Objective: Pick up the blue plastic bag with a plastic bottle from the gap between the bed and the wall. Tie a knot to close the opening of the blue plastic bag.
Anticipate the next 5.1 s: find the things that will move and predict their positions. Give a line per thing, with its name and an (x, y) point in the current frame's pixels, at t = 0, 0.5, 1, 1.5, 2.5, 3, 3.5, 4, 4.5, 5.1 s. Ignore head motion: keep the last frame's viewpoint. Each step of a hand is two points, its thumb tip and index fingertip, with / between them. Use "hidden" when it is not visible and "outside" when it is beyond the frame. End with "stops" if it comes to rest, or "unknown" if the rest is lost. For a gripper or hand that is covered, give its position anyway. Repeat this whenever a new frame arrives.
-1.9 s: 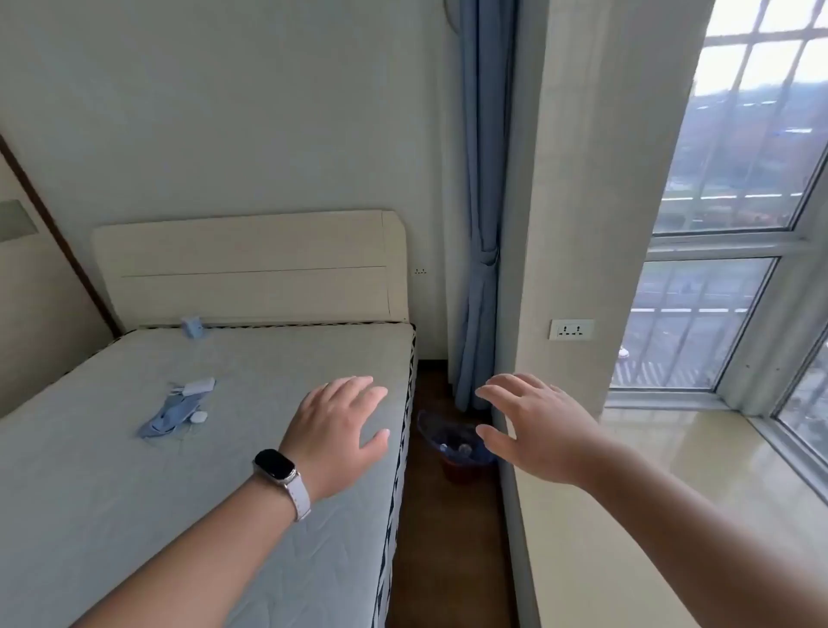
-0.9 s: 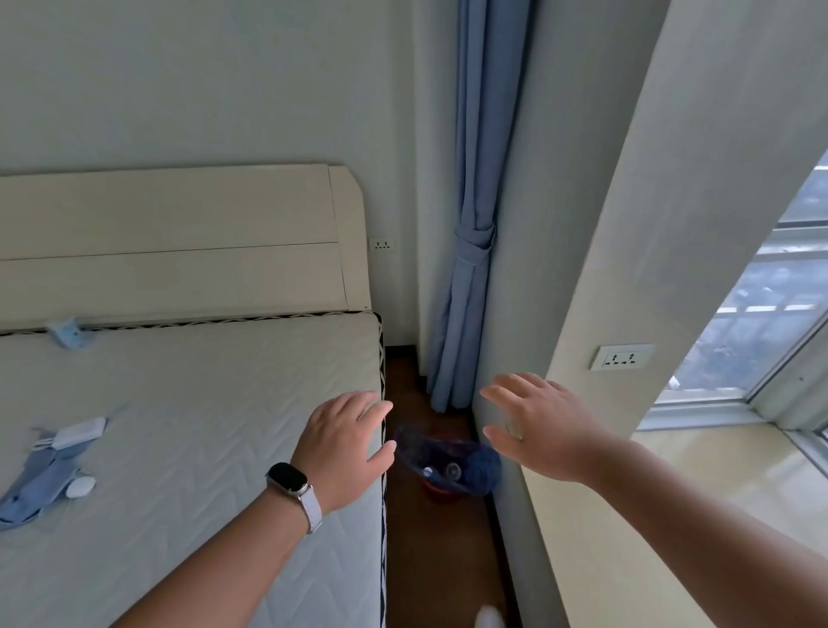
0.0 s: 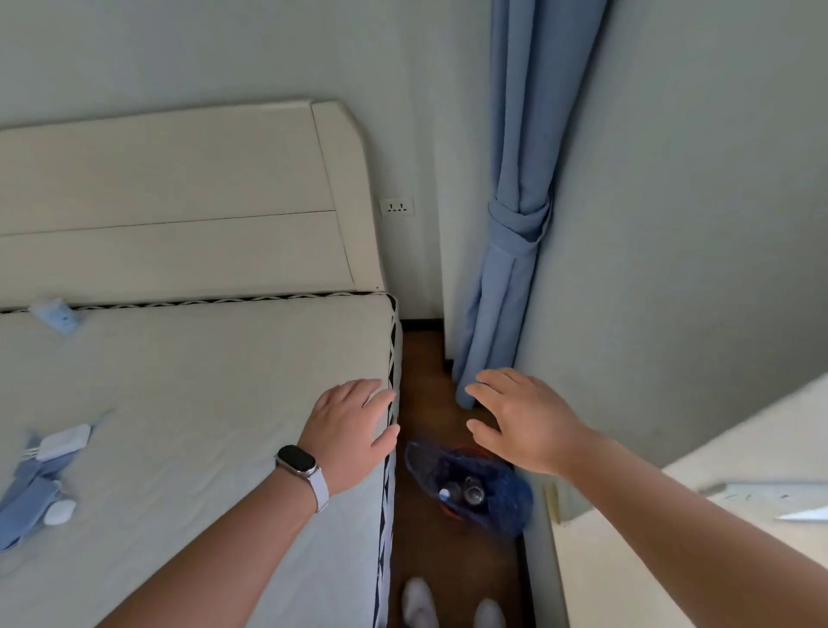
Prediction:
blue plastic bag with bottles: (471, 488) (471, 488) (471, 488) (463, 484) (469, 484) (466, 469) (466, 439) (451, 389) (456, 478) outside
left hand: (392, 428)/(390, 400) (421, 414)/(422, 397) (442, 456)/(440, 445) (432, 454)/(427, 447) (440, 461)/(441, 462) (442, 440)/(443, 439) (438, 405)/(438, 407) (416, 343)/(421, 338) (426, 366)/(428, 368) (525, 552)/(516, 489)
right hand: (469, 419)/(468, 382) (468, 428)/(475, 419) (488, 476)/(498, 461) (497, 493)/(511, 472) (498, 513)/(500, 516) (493, 477)/(494, 477) (501, 439)/(506, 436) (499, 368)/(513, 388) (500, 357)/(504, 369) (506, 511)/(475, 508)

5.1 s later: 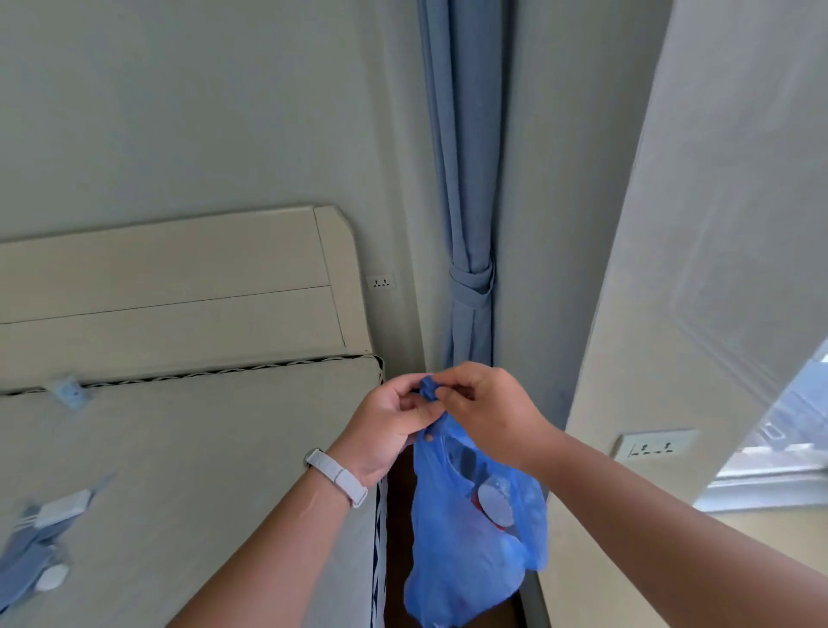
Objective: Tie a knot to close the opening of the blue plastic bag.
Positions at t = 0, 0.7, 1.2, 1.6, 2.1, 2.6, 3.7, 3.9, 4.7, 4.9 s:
blue plastic bag with bottles: (471, 518) (394, 511) (382, 469) (381, 448) (414, 426) (446, 406) (455, 411) (440, 417) (423, 392) (415, 400)
left hand: (450, 405)/(447, 384) (367, 397)/(353, 396) (347, 343)/(354, 353) (359, 366)/(324, 353) (390, 350)/(362, 338) (414, 344)/(407, 317) (432, 340)/(440, 340) (433, 342)/(434, 350) (403, 322)/(407, 321) (402, 330)/(405, 313)
right hand: (441, 391)/(424, 391) (395, 396)/(394, 403) (360, 322)/(357, 331) (346, 322)/(344, 330) (368, 302)/(373, 304) (410, 282)/(412, 289) (446, 355)/(438, 355) (445, 340)/(437, 337) (415, 325)/(415, 337) (411, 318)/(411, 331)

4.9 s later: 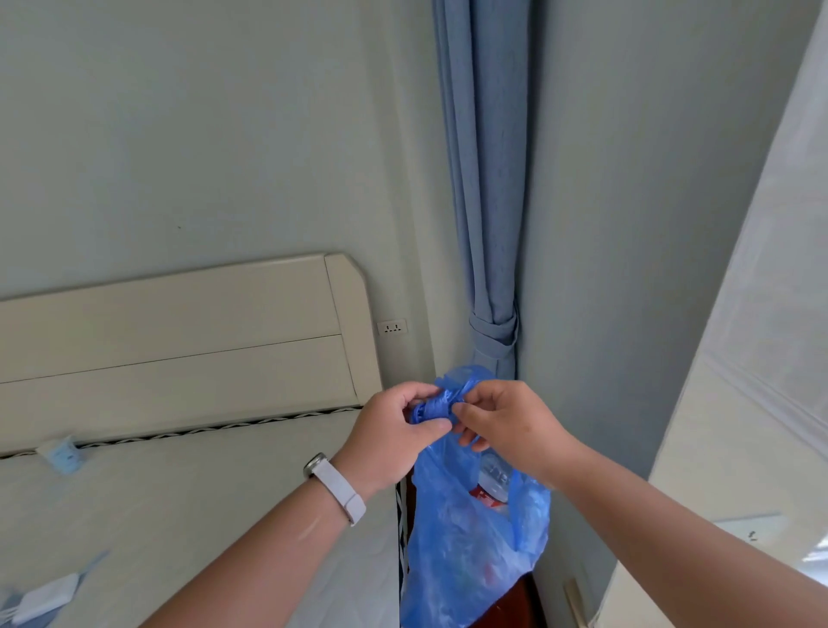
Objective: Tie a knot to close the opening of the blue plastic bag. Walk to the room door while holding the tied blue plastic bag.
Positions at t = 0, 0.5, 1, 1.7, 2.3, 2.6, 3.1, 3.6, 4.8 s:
blue plastic bag with bottles: (470, 511) (471, 524) (473, 520) (453, 489) (447, 481) (455, 501) (443, 472) (420, 568) hidden
left hand: (447, 421)/(449, 400) (427, 417)/(434, 401) (426, 421)/(436, 394) (331, 427)/(338, 434) (376, 380)/(384, 392) (439, 390)/(438, 378) (427, 381)/(434, 378) (400, 455)/(408, 448) unknown
right hand: (456, 405)/(458, 421) (462, 405)/(461, 419) (463, 409)/(466, 420) (524, 393)/(526, 406) (472, 369)/(471, 375) (432, 370)/(426, 375) (476, 474)/(468, 412) (444, 558)/(430, 476) unknown

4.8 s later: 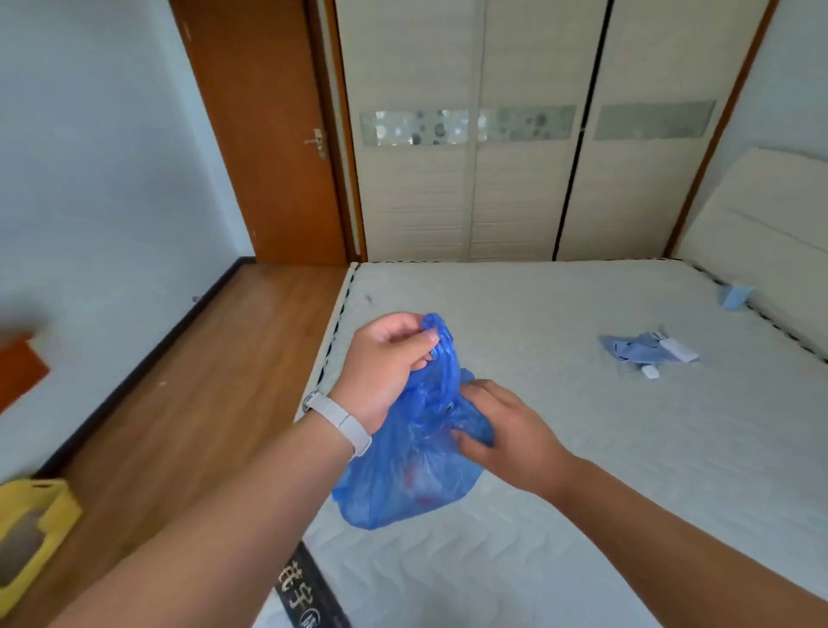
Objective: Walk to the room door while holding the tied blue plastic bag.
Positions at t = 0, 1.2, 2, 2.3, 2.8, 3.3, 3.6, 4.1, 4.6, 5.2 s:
blue plastic bag with bottles: (414, 447) outside outside outside (1, 271) (69, 218) (87, 207) (116, 182) (171, 168) (202, 157)
left hand: (435, 336)/(443, 335) outside outside outside (2, 219)/outside (65, 174)/(67, 170) (88, 169)/(88, 165) (120, 150)/(121, 146) (175, 142)/(176, 140) (205, 133)/(208, 131)
right hand: (455, 434)/(447, 391) outside outside outside (37, 270)/(41, 253) (95, 217)/(97, 204) (109, 207)/(113, 196) (135, 183)/(138, 173) (183, 169)/(186, 163) (213, 156)/(215, 150)

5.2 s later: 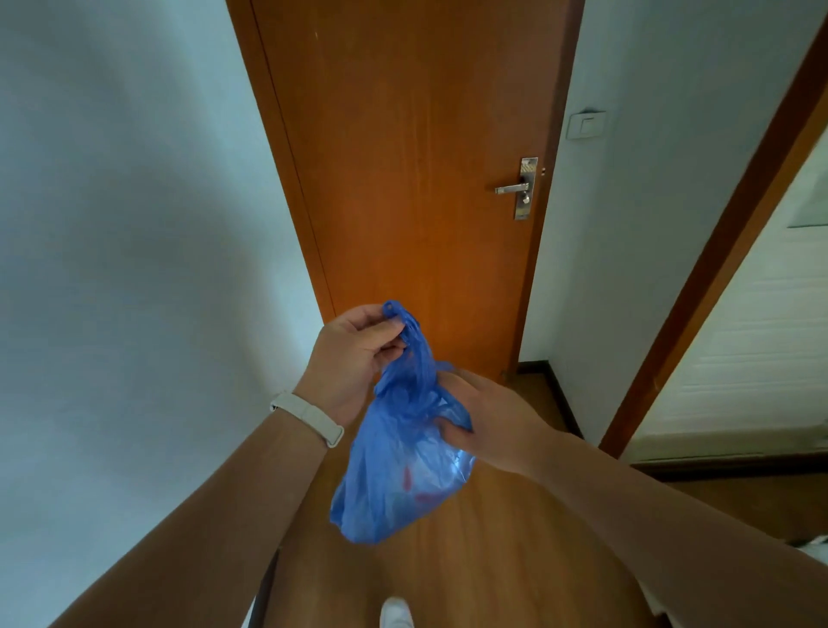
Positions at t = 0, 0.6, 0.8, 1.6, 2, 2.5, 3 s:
blue plastic bag with bottles: (399, 447) (353, 285) (351, 270) (362, 249) (352, 295) (349, 366) (349, 389)
left hand: (398, 322)/(409, 310) (355, 218)/(359, 210) (351, 205)/(354, 198) (347, 217)/(350, 212) (338, 275)/(339, 271) (339, 357)/(339, 352) (340, 388)/(340, 384)
right hand: (433, 418)/(424, 376) (378, 283)/(374, 261) (373, 265)/(369, 245) (371, 254)/(362, 244) (361, 300)/(354, 293) (359, 373)/(351, 367) (361, 392)/(356, 389)

